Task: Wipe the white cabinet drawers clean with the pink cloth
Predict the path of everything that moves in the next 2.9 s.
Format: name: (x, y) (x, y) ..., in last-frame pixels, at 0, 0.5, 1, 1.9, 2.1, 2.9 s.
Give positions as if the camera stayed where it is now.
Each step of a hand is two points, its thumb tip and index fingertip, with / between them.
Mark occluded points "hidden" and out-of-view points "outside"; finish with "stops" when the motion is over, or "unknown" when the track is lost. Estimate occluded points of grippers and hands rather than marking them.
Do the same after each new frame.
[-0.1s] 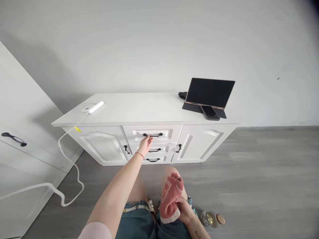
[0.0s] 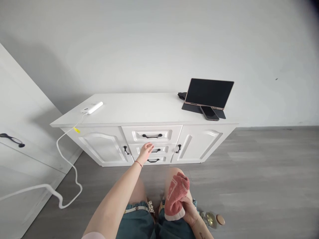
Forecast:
pink cloth: hidden (195, 199) (191, 196) (184, 191) (176, 183) (157, 167)
white drawer with black handle: (156, 149) (153, 149) (153, 151) (153, 167) (153, 177) (153, 179)
left hand: (152, 145)/(151, 144) (150, 159)/(150, 152) (148, 163)/(150, 154) (152, 171)/(149, 175) (153, 179)/(149, 186) (150, 181)/(147, 187)

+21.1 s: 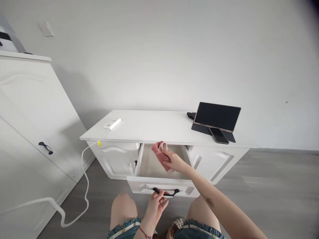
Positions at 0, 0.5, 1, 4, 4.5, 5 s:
pink cloth: (161, 154) (146, 173) (145, 174) hidden (172, 173) (172, 165)
right hand: (165, 162)/(159, 152) (148, 176)/(149, 178) (147, 178)/(150, 179) unknown

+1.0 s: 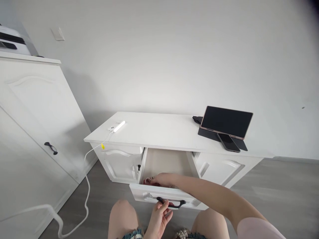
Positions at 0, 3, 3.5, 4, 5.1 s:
pink cloth: (149, 181) hidden (177, 181) (178, 173) (207, 196)

